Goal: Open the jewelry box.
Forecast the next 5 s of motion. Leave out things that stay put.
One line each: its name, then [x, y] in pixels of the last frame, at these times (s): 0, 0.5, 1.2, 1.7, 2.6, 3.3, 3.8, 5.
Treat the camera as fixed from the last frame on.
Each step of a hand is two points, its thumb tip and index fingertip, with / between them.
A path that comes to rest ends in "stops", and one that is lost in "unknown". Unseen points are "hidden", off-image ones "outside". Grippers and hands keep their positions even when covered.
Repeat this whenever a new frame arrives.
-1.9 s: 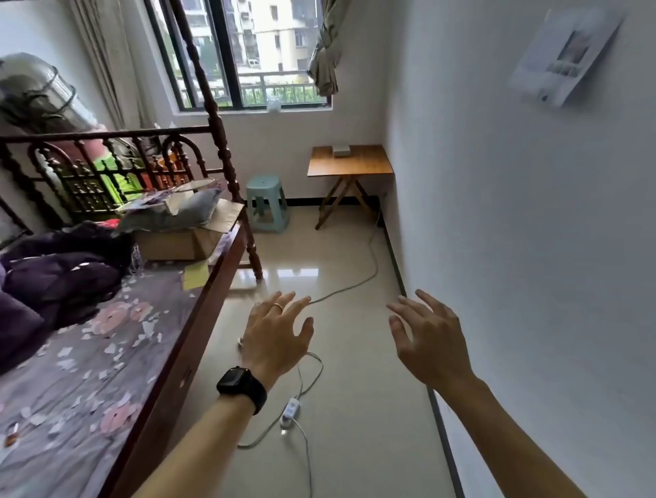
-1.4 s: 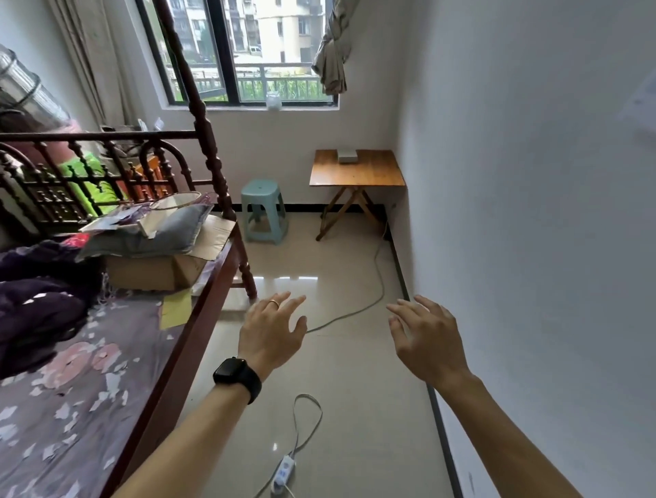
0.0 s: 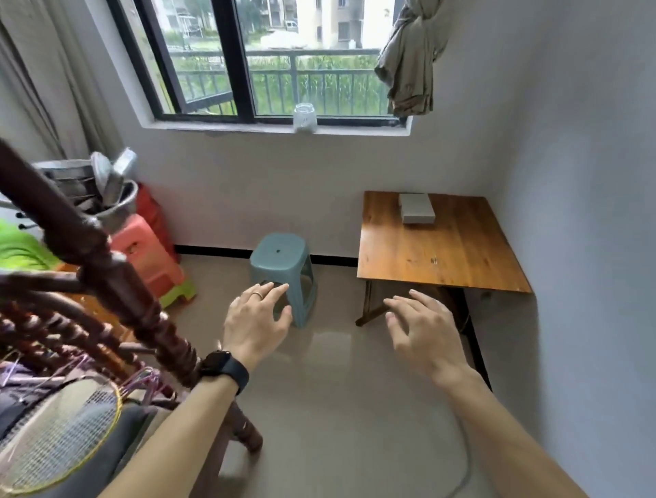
gray jewelry box: [416, 208] [416, 208] [416, 208] [416, 208] [416, 208] [392, 219] [384, 219] [383, 217]
left hand: [287, 305]/[283, 282] [303, 214]/[299, 202] [338, 167]/[342, 162] [375, 178]/[383, 177] [401, 193]/[410, 192] [377, 210]/[387, 208] [368, 213]/[380, 207] [369, 211]/[378, 209]
right hand: [391, 315]/[386, 301] [366, 213]/[364, 209] [373, 179]/[375, 180] [394, 192]/[398, 195] [402, 203]/[410, 206] [373, 222]/[387, 221] [366, 221]/[376, 223] [368, 220]/[381, 228]

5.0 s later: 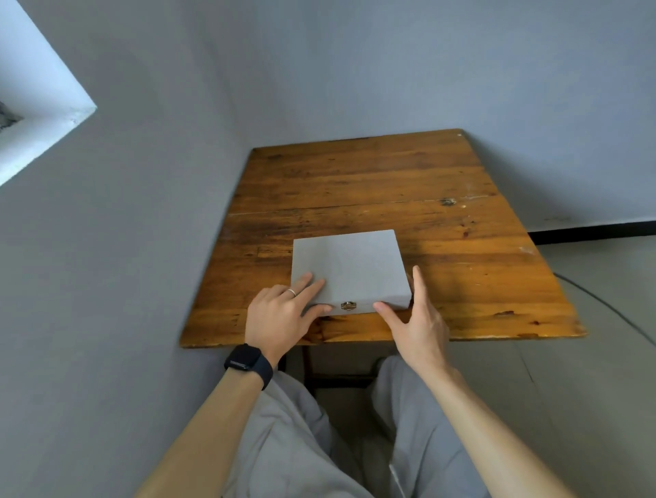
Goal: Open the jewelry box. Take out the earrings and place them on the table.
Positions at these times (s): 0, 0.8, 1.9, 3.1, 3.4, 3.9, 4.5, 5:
gray jewelry box: [350, 272] [346, 255] [348, 228] [346, 223] stops
turquoise feather earring: hidden hidden hidden hidden hidden hidden [305, 180] [318, 250]
turquoise feather earring: hidden hidden hidden hidden hidden hidden [316, 178] [334, 253]
left hand: [327, 306]/[316, 284] [291, 192]/[290, 175] [299, 195]/[295, 183] [320, 251]/[296, 229] [320, 251]/[296, 229] [321, 251]/[297, 230] [322, 251]/[297, 229] [307, 218]/[309, 212]
right hand: [376, 305]/[418, 267] [398, 278]/[402, 264] [398, 256]/[402, 238] [314, 172]/[318, 175] [305, 172]/[314, 178] [318, 172]/[320, 175] [313, 150]/[311, 154] [326, 219]/[322, 220]

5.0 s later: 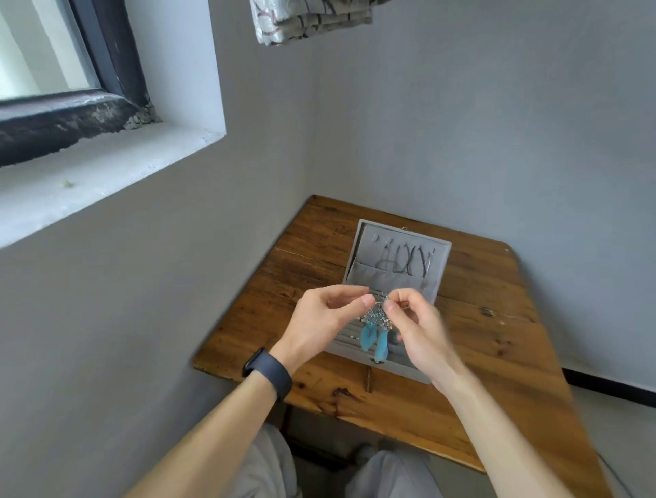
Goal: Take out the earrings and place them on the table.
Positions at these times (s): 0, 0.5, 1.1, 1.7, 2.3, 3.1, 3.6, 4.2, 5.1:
turquoise feather earring: [369, 329] [360, 367] [306, 378] [291, 378] [273, 400] [246, 405] [241, 363] [259, 340] [263, 348]
turquoise feather earring: [382, 337] [378, 371] [343, 379] [321, 385] [302, 390] [270, 417] [269, 379] [276, 357] [272, 354]
left hand: [372, 296]/[371, 288] [371, 332]/[374, 336] [314, 340]/[324, 338] [297, 357]/[308, 336] [276, 367]/[278, 349] [261, 373]/[262, 356] [268, 331]/[269, 318] [274, 307]/[277, 297] [263, 325]/[266, 319]
right hand: [385, 301]/[381, 301] [390, 331]/[385, 331] [356, 354]/[350, 348] [336, 363]/[333, 354] [305, 376]/[315, 375] [260, 385]/[278, 390] [271, 332]/[281, 339] [291, 300]/[297, 297] [280, 339]/[281, 326]

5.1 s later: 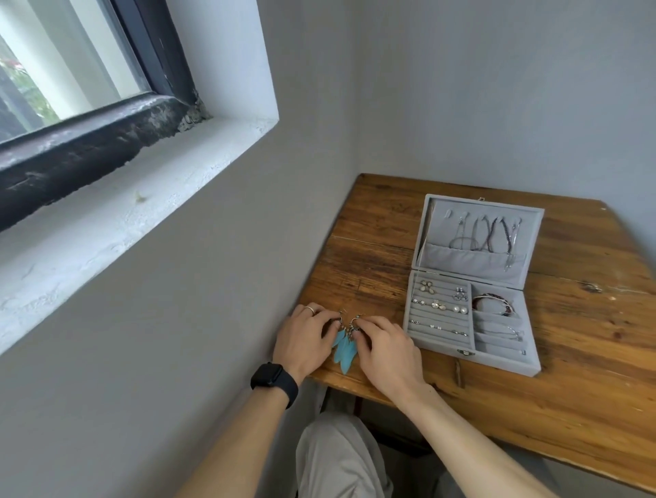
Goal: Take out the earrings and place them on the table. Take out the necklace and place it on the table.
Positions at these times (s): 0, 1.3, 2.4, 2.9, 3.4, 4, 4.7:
silver chain pendant necklace: hidden hidden hidden [483, 215] [510, 164] [555, 181] [484, 287]
left hand: [336, 318]/[337, 311] [441, 224]/[433, 181] [435, 222]/[433, 190] [434, 223]/[433, 191] [481, 190]/[483, 156] [572, 137]/[554, 155] [476, 199]/[482, 207]
right hand: [356, 331]/[355, 318] [479, 236]/[467, 224] [477, 228]/[469, 221] [486, 190]/[484, 192] [523, 130]/[526, 129] [559, 141]/[568, 130] [471, 323]/[458, 341]

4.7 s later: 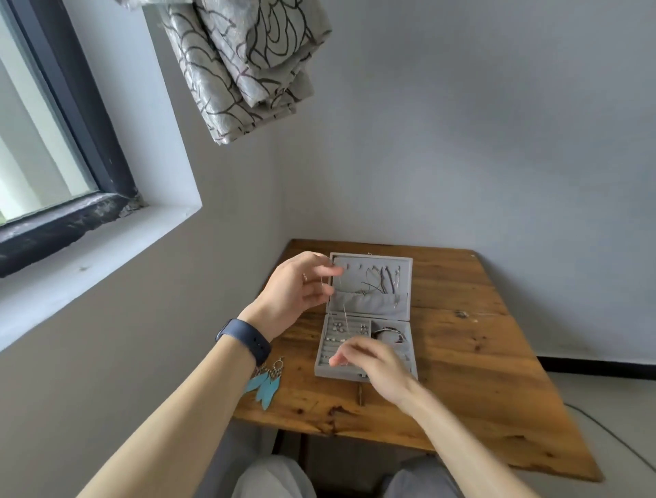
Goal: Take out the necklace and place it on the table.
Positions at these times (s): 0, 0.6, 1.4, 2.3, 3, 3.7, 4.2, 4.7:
silver chain pendant necklace: [342, 318] [337, 389] [349, 392] [375, 393] [399, 389] [498, 423] [507, 411] [500, 393]
left hand: [324, 259]/[330, 265] [309, 332]/[309, 333] [304, 335]/[311, 338] [321, 353]/[326, 355] [346, 340]/[349, 340] [457, 363]/[448, 352] [476, 344]/[479, 345] [477, 344]/[476, 343]
right hand: [342, 348]/[335, 363] [383, 440]/[367, 424] [401, 441]/[390, 434] [435, 438]/[427, 425] [453, 447]/[444, 441] outside/[545, 496] [527, 473]/[532, 467] [517, 460]/[519, 457]

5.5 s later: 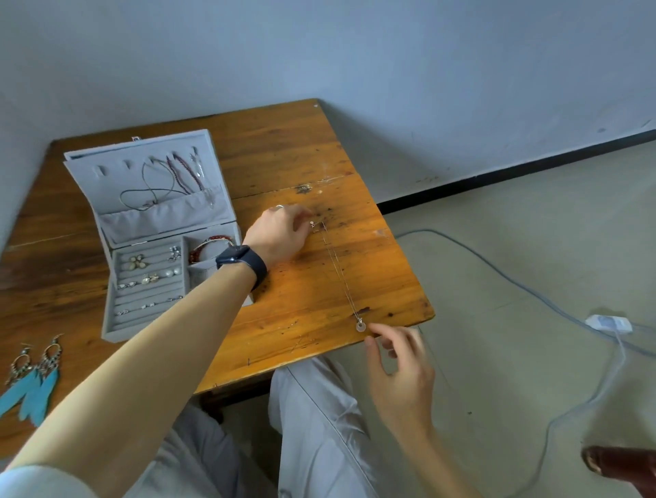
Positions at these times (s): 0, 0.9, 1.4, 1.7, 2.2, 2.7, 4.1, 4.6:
dark cord necklace: [149, 188] [149, 188] [149, 188] [152, 179] [108, 160] outside [136, 239] [124, 289]
left hand: [307, 220]/[312, 212] [177, 283]/[174, 246] [87, 199]/[35, 153] [95, 195]/[39, 140] [92, 198]/[58, 158] [31, 164]/outside [41, 198]/[67, 234] outside/[2, 183]
right hand: [372, 340]/[370, 327] [231, 258]/[226, 239] [156, 167]/[166, 165] [158, 167]/[177, 174] [84, 97]/[92, 103] outside [225, 246]/[227, 252] [216, 348]/[220, 362]

